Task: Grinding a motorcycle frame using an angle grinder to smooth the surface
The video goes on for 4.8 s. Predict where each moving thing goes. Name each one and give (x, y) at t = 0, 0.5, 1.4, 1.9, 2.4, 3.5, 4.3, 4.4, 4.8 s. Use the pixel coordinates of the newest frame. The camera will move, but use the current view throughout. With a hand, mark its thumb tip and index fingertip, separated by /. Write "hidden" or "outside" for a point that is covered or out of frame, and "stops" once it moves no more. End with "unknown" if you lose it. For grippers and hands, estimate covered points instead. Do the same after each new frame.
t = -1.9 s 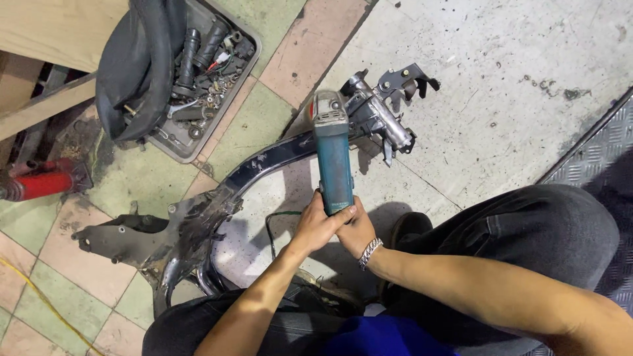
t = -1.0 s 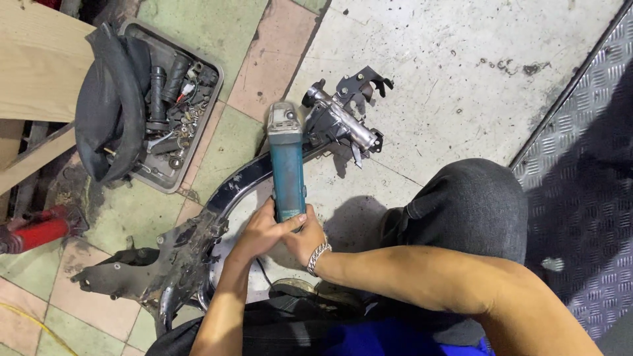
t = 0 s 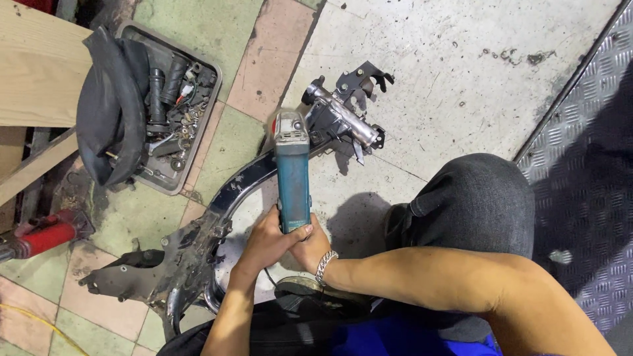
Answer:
teal angle grinder: (293, 172) (294, 168) (293, 169) (297, 169) (301, 176) (312, 181) (284, 180) (284, 179) (284, 190)
left hand: (312, 231)/(290, 215) (311, 226)/(293, 211) (313, 224)/(293, 212) (324, 223)/(302, 214) (332, 223)/(310, 216) (352, 228)/(325, 226) (321, 221)/(304, 212) (322, 220)/(304, 217) (322, 227)/(308, 218)
right hand: (285, 236)/(293, 222) (288, 235)/(297, 221) (288, 234)/(297, 223) (297, 236)/(305, 222) (303, 237)/(314, 231) (336, 233)/(331, 234) (296, 243)/(306, 225) (298, 243)/(308, 227) (300, 251)/(311, 234)

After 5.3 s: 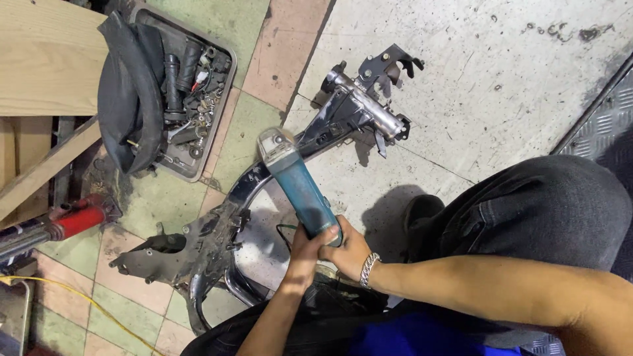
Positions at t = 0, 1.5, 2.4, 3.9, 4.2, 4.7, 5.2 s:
teal angle grinder: (299, 187) (280, 208) (273, 208) (280, 203) (285, 207) (273, 210) (267, 208)
left hand: (344, 221)/(327, 214) (319, 235)/(316, 230) (302, 265)/(288, 244) (282, 235)/(287, 228) (290, 231)/(294, 221) (274, 234)/(290, 224) (250, 237)/(279, 224)
right hand: (318, 250)/(326, 231) (303, 254)/(300, 243) (291, 249)/(271, 229) (299, 238)/(308, 218) (312, 228)/(313, 209) (305, 233)/(307, 213) (305, 222)/(307, 205)

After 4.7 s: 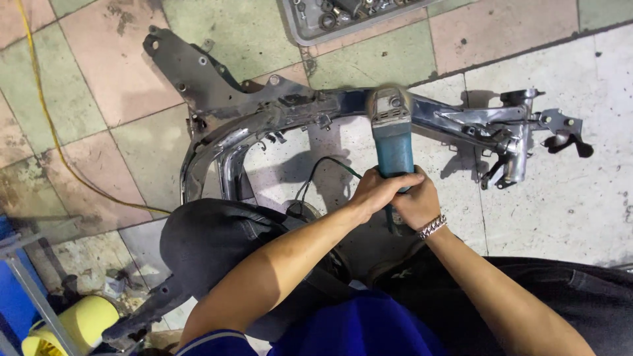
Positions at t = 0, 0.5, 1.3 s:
left hand: (426, 177)/(399, 174) (423, 163)/(400, 168) (419, 163)/(400, 166)
right hand: (387, 190)/(398, 176) (397, 183)/(409, 171) (397, 180)/(407, 164)

